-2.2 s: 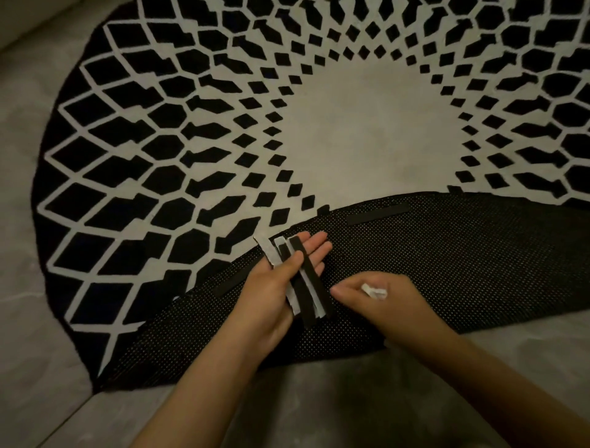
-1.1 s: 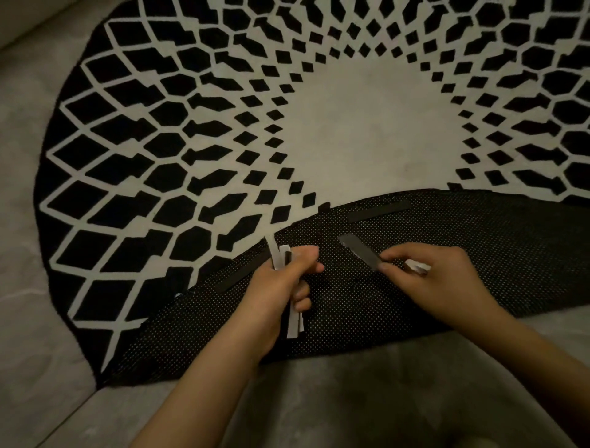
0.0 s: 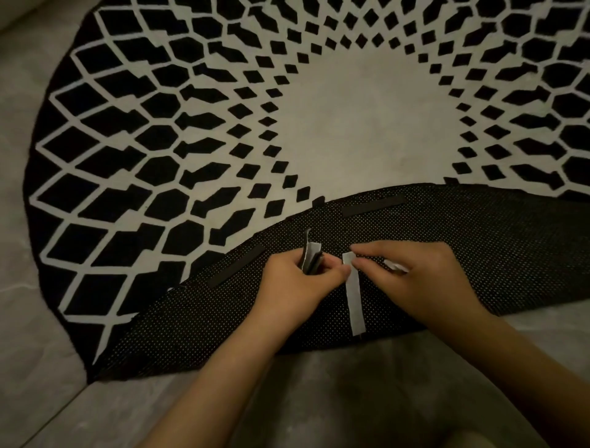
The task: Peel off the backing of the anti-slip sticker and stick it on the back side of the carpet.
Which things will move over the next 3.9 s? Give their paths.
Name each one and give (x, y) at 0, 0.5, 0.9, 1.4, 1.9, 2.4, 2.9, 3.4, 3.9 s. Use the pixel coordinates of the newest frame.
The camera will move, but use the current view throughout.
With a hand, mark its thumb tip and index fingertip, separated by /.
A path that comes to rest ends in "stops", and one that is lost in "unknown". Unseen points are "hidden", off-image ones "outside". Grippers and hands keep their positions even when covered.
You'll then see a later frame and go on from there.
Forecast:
bunch of anti-slip sticker strips: (311, 260) (310, 263) (314, 267) (314, 262) (311, 261) (298, 289) (296, 288) (293, 266) (266, 260)
black anti-slip sticker strip: (354, 294) (347, 296) (346, 299) (334, 301) (342, 295) (364, 295) (360, 285) (345, 271) (329, 245)
crumpled white backing paper: (395, 266) (391, 266) (387, 263) (375, 276) (388, 258) (386, 271) (390, 283) (377, 286) (393, 280)
left hand: (349, 264)/(344, 267) (345, 268)/(342, 268) (346, 274)/(344, 273) (340, 264)/(327, 283) (344, 266)/(342, 267) (334, 260)/(347, 276) (346, 260)/(348, 280) (324, 255)/(317, 267) (287, 243)/(295, 254)
right hand: (353, 261)/(348, 246) (348, 262)/(347, 258) (347, 270)/(354, 270) (348, 272)/(348, 272) (345, 263)/(350, 263) (350, 262)/(348, 267) (349, 262)/(347, 260) (340, 276)/(340, 275) (371, 229)/(365, 235)

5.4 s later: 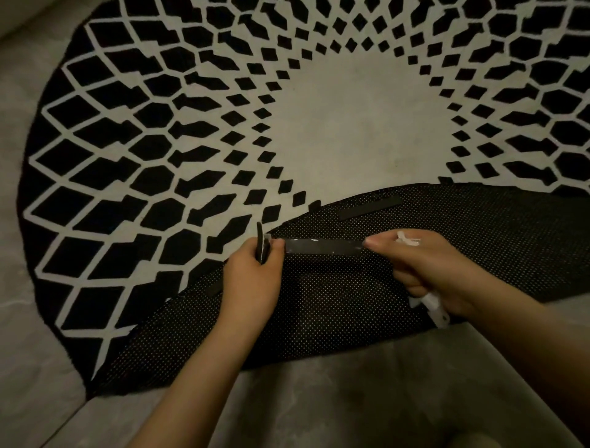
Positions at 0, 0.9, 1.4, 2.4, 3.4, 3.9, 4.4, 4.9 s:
round black and white carpet: (360, 135) (360, 135) (360, 135) (362, 135) (401, 154) stops
bunch of anti-slip sticker strips: (263, 247) (273, 249) (215, 249) (210, 275) (215, 213) (170, 270) (166, 293) (382, 309)
black anti-slip sticker strip: (323, 247) (339, 249) (412, 199) (413, 259) (379, 296) (352, 252) (391, 250) (474, 248)
crumpled white backing paper: (425, 291) (429, 308) (470, 281) (468, 311) (423, 370) (411, 312) (457, 309) (542, 318)
left hand: (278, 235)/(284, 253) (298, 232)/(307, 231) (245, 231)/(246, 224) (245, 277)/(198, 240) (226, 223)/(224, 213) (176, 279)/(167, 288) (175, 291)/(160, 306) (378, 302)/(389, 267)
right hand: (365, 239)/(361, 251) (370, 238)/(365, 267) (438, 208)/(429, 216) (445, 257)/(454, 270) (409, 301)/(421, 318) (387, 248)/(392, 265) (427, 242)/(425, 253) (508, 243)/(520, 261)

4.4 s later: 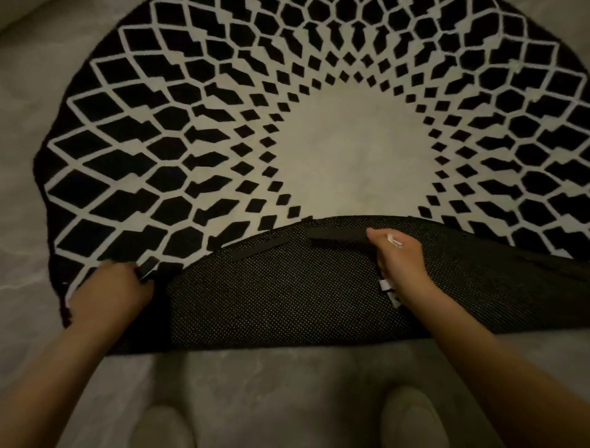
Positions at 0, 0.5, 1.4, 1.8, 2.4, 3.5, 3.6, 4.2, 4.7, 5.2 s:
bunch of anti-slip sticker strips: (146, 275) (335, 287) (354, 259) (370, 289) (375, 278) (371, 274) (372, 273) (335, 272) (308, 271) (301, 270)
black anti-slip sticker strip: (339, 236) (404, 233) (415, 229) (403, 229) (396, 230) (400, 230) stops
black anti-slip sticker strip: hidden hidden hidden hidden hidden hidden hidden (340, 275) (328, 283) (326, 281)
crumpled white backing paper: (390, 282) (452, 287) (457, 283) (448, 280) (440, 265) (504, 294) (510, 298) (431, 278) (379, 253) (374, 255)
left hand: (154, 274)/(140, 287) (333, 281)/(342, 251) (343, 259)/(346, 242) (353, 277)/(381, 240) (353, 277)/(385, 231) (350, 273)/(385, 229) (349, 272)/(384, 230) (354, 250)/(361, 247) (331, 265)/(339, 254) (320, 261)/(334, 256)
right hand: (369, 228)/(366, 237) (431, 229)/(437, 242) (435, 234)/(440, 237) (421, 232)/(427, 233) (413, 230)/(420, 243) (434, 254)/(428, 217) (440, 258)/(435, 220) (397, 233)/(388, 234) (341, 252)/(338, 238) (338, 258)/(341, 253)

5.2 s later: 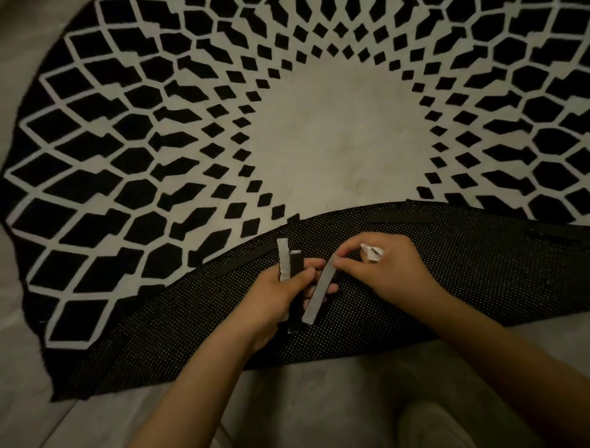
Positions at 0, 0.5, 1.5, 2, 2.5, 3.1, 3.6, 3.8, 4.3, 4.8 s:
bunch of anti-slip sticker strips: (291, 279) (302, 283) (276, 251) (293, 268) (278, 252) (311, 253) (288, 244) (252, 246) (267, 244) (247, 82)
black anti-slip sticker strip: (320, 289) (329, 293) (317, 286) (332, 268) (328, 248) (358, 238) (341, 228) (295, 231) (320, 241) (385, 58)
crumpled white backing paper: (372, 253) (368, 254) (368, 251) (354, 269) (374, 259) (381, 210) (407, 196) (433, 191) (408, 268) (495, 112)
left hand: (312, 266)/(327, 258) (328, 274)/(337, 260) (298, 245)/(308, 243) (320, 246)/(323, 262) (299, 231)/(303, 247) (333, 229)/(336, 251) (304, 217)/(310, 235) (267, 223)/(275, 235) (287, 221)/(292, 236) outside/(325, 45)
right hand: (331, 260)/(333, 255) (330, 259)/(332, 256) (332, 257)/(331, 256) (326, 265)/(325, 260) (332, 259)/(337, 261) (360, 205)/(364, 202) (382, 189)/(385, 195) (407, 169)/(406, 175) (379, 197)/(366, 211) (535, 8)/(462, 16)

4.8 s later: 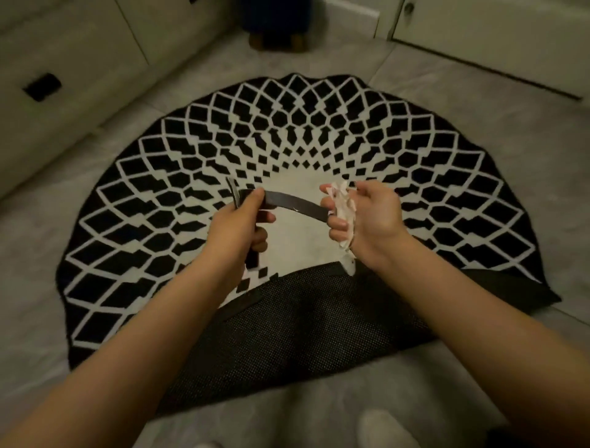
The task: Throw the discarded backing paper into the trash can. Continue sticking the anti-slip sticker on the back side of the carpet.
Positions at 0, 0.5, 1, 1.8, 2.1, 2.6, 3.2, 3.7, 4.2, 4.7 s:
round black and white carpet: (300, 217) (300, 217) (300, 217) (300, 217) (300, 217) (300, 217) (300, 217) (300, 217) (306, 221) (312, 199)
bunch of anti-slip sticker strips: (243, 217) (478, 230) outside outside outside (331, 288) (309, 272) (255, 314) (254, 309) (238, 247)
black anti-slip sticker strip: (297, 205) outside hidden outside hidden outside (415, 251) (363, 285) (370, 298) (351, 281)
crumpled white backing paper: (344, 222) outside outside hidden hidden hidden hidden hidden hidden hidden
left hand: (259, 187)/(273, 203) (572, 135)/(557, 173) outside outside unknown
right hand: (349, 186)/(322, 191) outside outside outside unknown

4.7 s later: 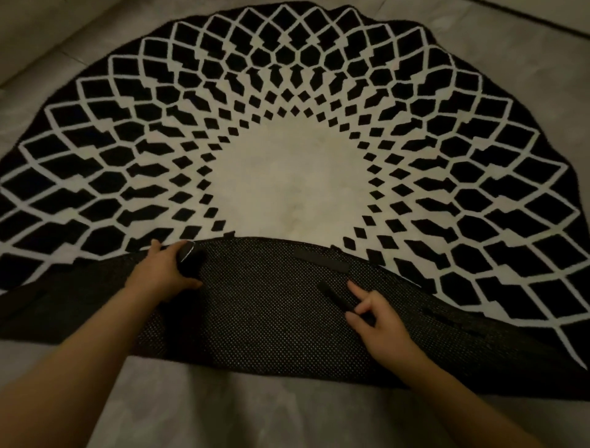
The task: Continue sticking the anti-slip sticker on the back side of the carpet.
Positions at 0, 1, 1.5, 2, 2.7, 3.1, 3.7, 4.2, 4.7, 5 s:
round black and white carpet: (290, 185) (293, 180) (265, 194) (235, 208) stops
bunch of anti-slip sticker strips: (187, 253) (136, 314) (134, 302) (132, 288) (226, 329) (247, 312) (248, 309) (239, 309) (242, 303) (219, 298)
black anti-slip sticker strip: (341, 301) (356, 267) (343, 276) (270, 333) (246, 289) (250, 276) stops
left hand: (202, 285)/(184, 242) (145, 327)/(142, 324) unknown
right hand: (345, 316)/(354, 319) (365, 278)/(373, 275) (349, 290)/(355, 290) (279, 345)/(286, 341) (264, 283)/(260, 277) (268, 273)/(275, 268) (276, 268)/(294, 266) (263, 306)/(248, 276) (286, 305)/(274, 277) (318, 276)/(305, 274)

